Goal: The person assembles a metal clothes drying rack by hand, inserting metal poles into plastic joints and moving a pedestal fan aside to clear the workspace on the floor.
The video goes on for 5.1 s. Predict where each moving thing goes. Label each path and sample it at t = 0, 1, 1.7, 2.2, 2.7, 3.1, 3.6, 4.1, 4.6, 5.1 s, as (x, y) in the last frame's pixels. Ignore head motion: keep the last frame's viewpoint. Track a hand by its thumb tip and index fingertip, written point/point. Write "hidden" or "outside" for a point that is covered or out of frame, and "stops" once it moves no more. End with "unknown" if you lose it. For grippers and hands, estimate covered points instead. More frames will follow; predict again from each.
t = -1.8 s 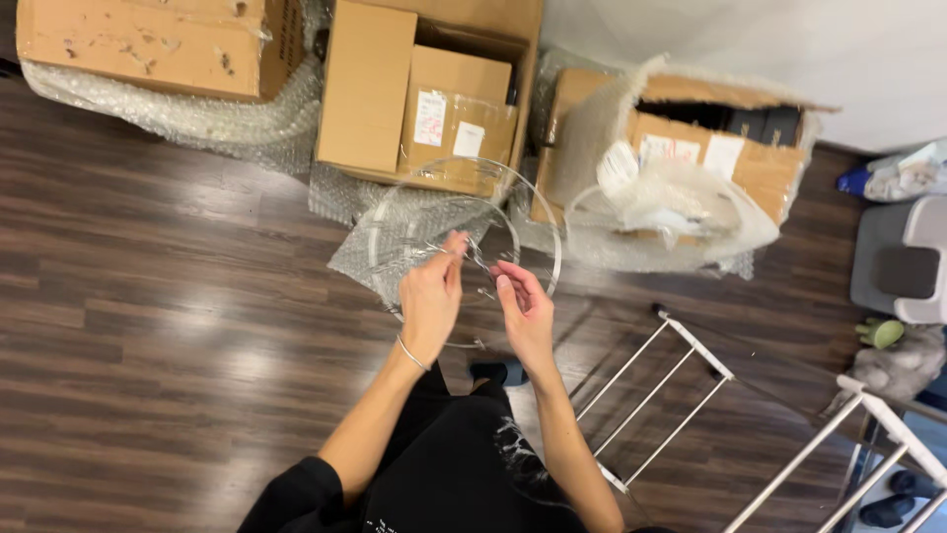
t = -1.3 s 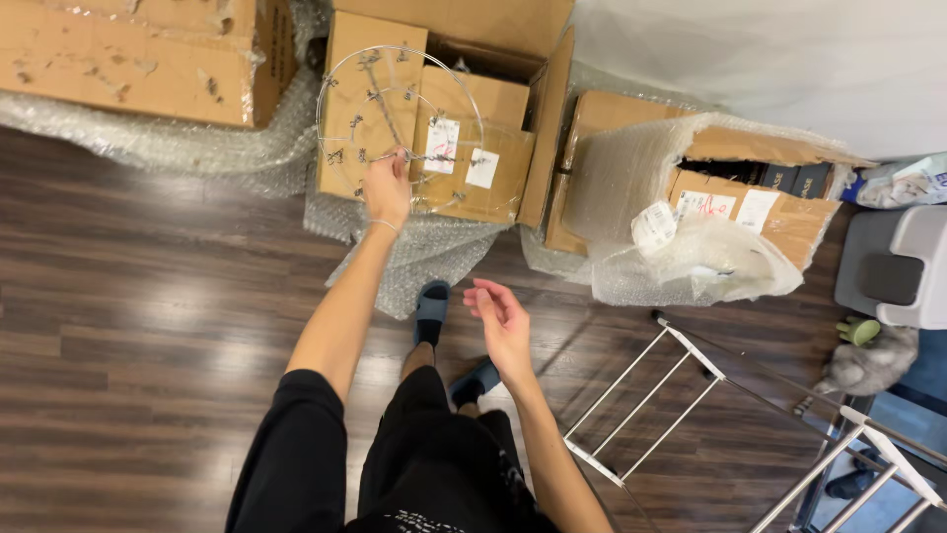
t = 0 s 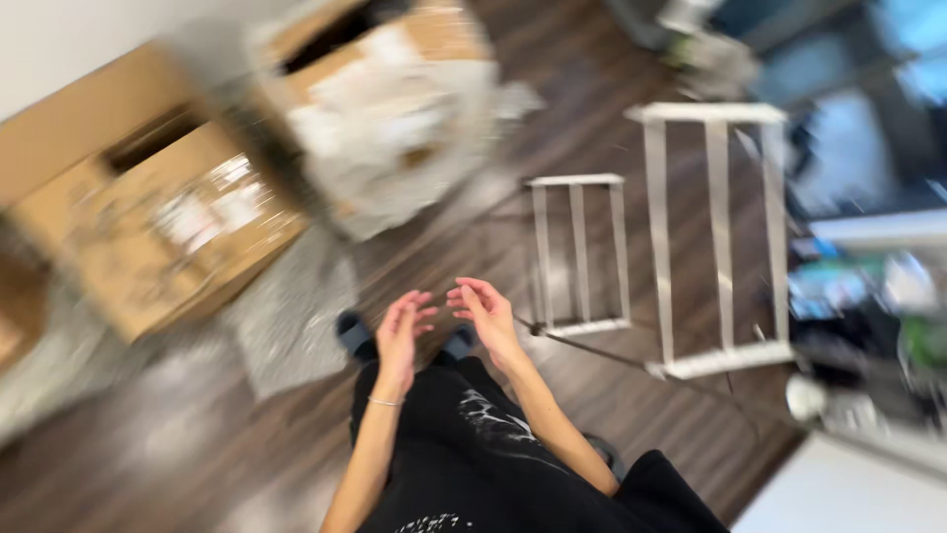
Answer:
metal clothes drying rack with white joints: (688, 244) (709, 245) (725, 254) (775, 222) (734, 263) (705, 308) stops
left hand: (410, 305)/(417, 293) (767, 120)/(746, 64) (778, 137)/(763, 85) (782, 401)/(798, 381) (722, 367)/(730, 342) outside outside outside outside outside
right hand: (469, 290)/(460, 282) (906, 471)/(859, 462) (844, 457)/(825, 458) (861, 391)/(850, 391) outside outside outside outside outside outside

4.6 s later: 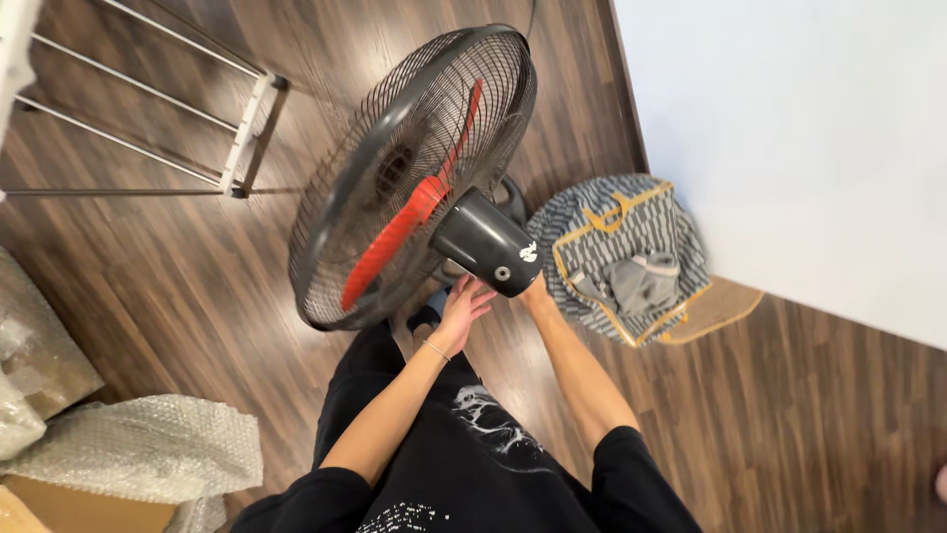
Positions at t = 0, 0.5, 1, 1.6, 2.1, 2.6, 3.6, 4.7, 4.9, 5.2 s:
metal clothes drying rack with white joints: (111, 104) (111, 104) (111, 104) (111, 104) (111, 104) (111, 104) (111, 104) outside outside outside
black pedestal fan with red blades: (441, 207) (402, 102) outside outside outside outside outside stops
left hand: (472, 277)/(474, 270) (417, 164)/(433, 168) (389, 36)/(397, 35) outside outside outside outside outside outside outside
right hand: (493, 270)/(495, 251) (398, 157)/(417, 138) (361, 6)/outside outside outside outside outside outside outside (61, 202)/(43, 179)

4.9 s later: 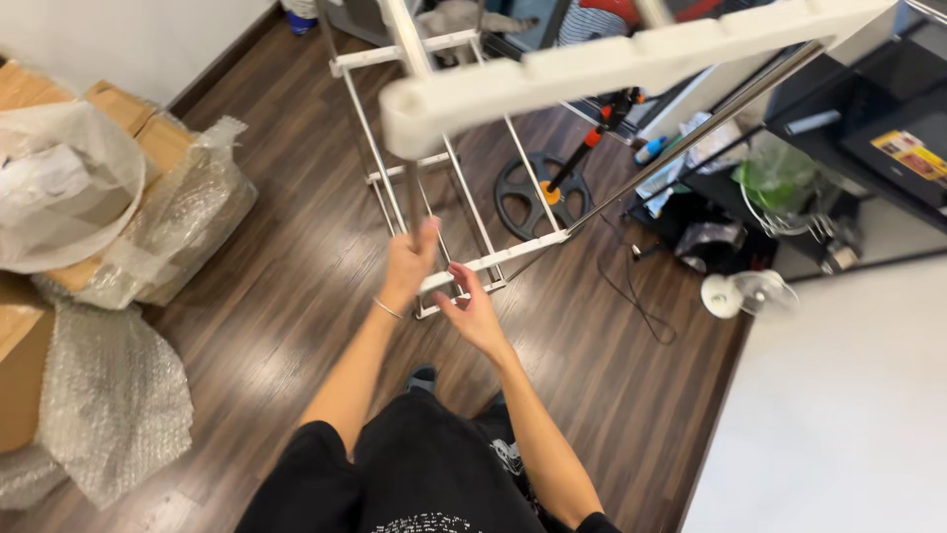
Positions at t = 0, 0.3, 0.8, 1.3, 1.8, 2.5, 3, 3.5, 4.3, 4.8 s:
metal clothes drying rack with white joints: (444, 163) (449, 181) (485, 282) (490, 344) (499, 382) (512, 380) (504, 363) (511, 385) (495, 406) (504, 418)
left hand: (437, 222)/(430, 255) (511, 318)/(497, 332) (350, 329)/(282, 297) (311, 285)/(321, 285) (375, 257)/(383, 261) (442, 208)/(447, 219) (461, 160)/(465, 170) (426, 204)/(464, 185) (440, 251)/(437, 258) (442, 262)/(442, 261)
right hand: (440, 295)/(456, 263) (469, 335)/(474, 320) (620, 466)/(620, 461) outside outside outside outside (401, 279)/(435, 296) (446, 210)/(461, 198) (435, 233)/(444, 235)

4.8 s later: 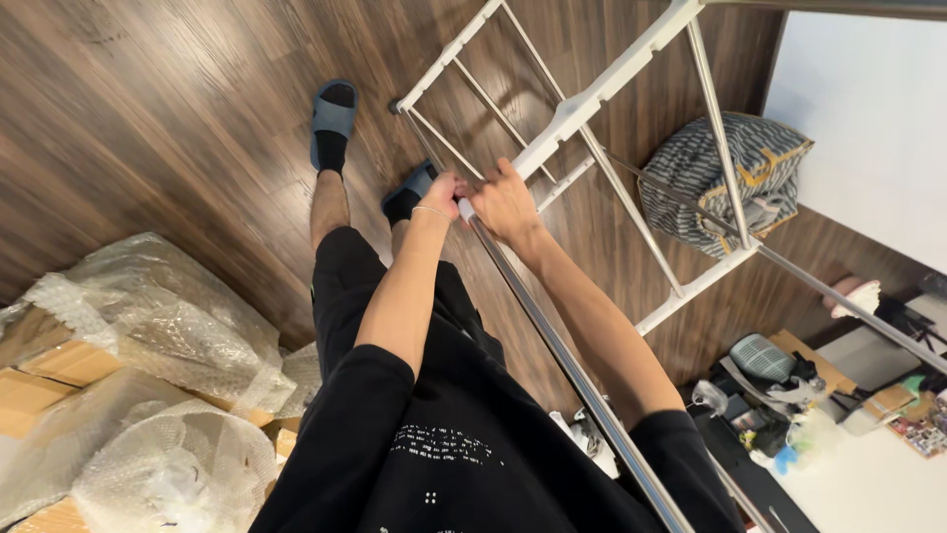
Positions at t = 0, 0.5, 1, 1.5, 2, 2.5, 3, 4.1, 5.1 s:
metal clothes drying rack with white joints: (621, 185) (631, 189) (669, 252) (648, 317) (625, 333) (687, 322) (646, 297) (652, 330) (591, 380)
left hand: (458, 161)/(462, 169) (441, 160)/(453, 172) (457, 196)/(460, 185) (480, 257)/(480, 249) (487, 249)/(485, 243) (532, 227)/(553, 195) (512, 225)/(509, 222) (527, 227)/(537, 209) (544, 328)/(560, 316)
right hand: (473, 218)/(480, 204) (481, 204)/(481, 193) (486, 253)/(496, 249) (488, 336)/(489, 328) (504, 400)/(508, 400) (540, 275)/(597, 270) (537, 230)/(547, 225) (521, 260)/(531, 254) (460, 364)/(450, 353)

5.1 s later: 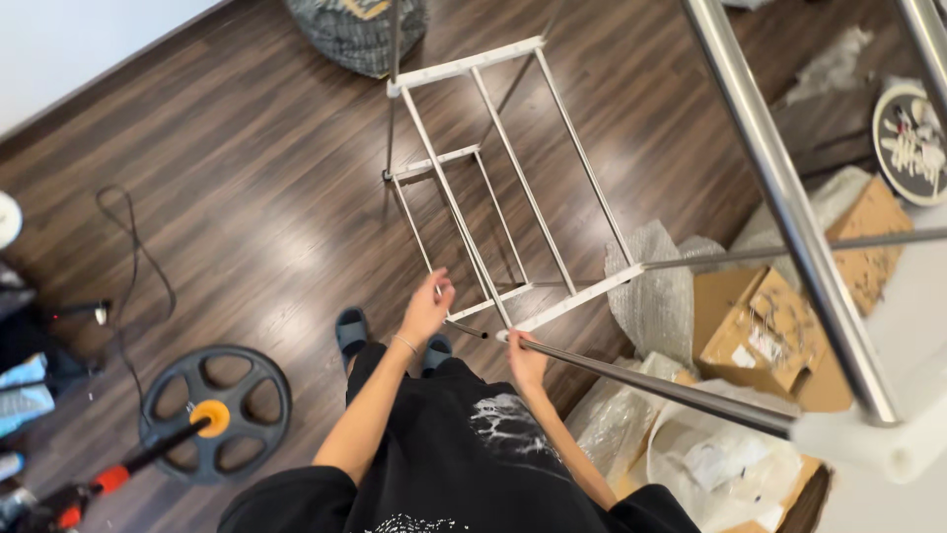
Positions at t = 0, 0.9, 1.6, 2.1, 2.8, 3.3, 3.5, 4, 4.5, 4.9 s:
metal clothes drying rack with white joints: (515, 185) (544, 165) (537, 145) (533, 133) (558, 166) (561, 214) (565, 241) (568, 244) (580, 204) (589, 198)
left hand: (452, 293)/(445, 272) (424, 113)/(426, 89) (424, 170)/(434, 183) (429, 169)/(434, 166) (431, 194)/(433, 205) (473, 204)/(467, 193) (475, 213)/(461, 209) (461, 238)/(463, 243) (473, 180)/(487, 172) (472, 172)/(478, 175)
right hand: (512, 330)/(507, 336) (459, 221)/(494, 203) (422, 144)/(431, 125) (422, 117)/(430, 116) (426, 163)/(456, 150) (423, 250)/(447, 239) (429, 279)/(449, 273) (452, 214)/(475, 220) (473, 156)/(491, 163) (483, 146)/(492, 152)

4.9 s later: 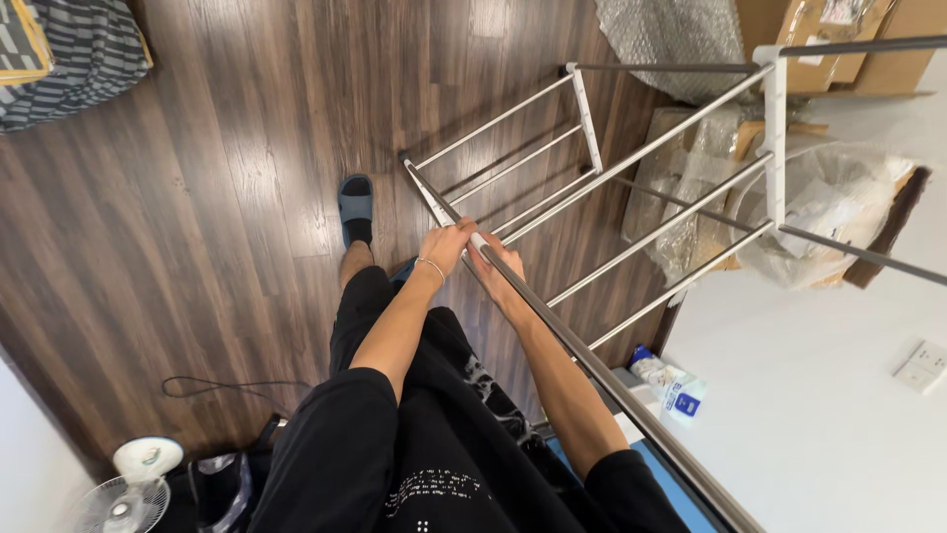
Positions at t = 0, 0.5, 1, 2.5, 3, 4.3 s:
left hand: (463, 238)/(470, 233) (462, 245)/(473, 240) (456, 210)/(466, 222) (456, 225)/(457, 237) (448, 226)/(463, 235) (451, 217)/(462, 227)
right hand: (471, 246)/(481, 233) (470, 256)/(481, 242) (469, 249)/(486, 243) (465, 248)/(482, 244) (472, 254)/(490, 248) (473, 269)/(477, 243)

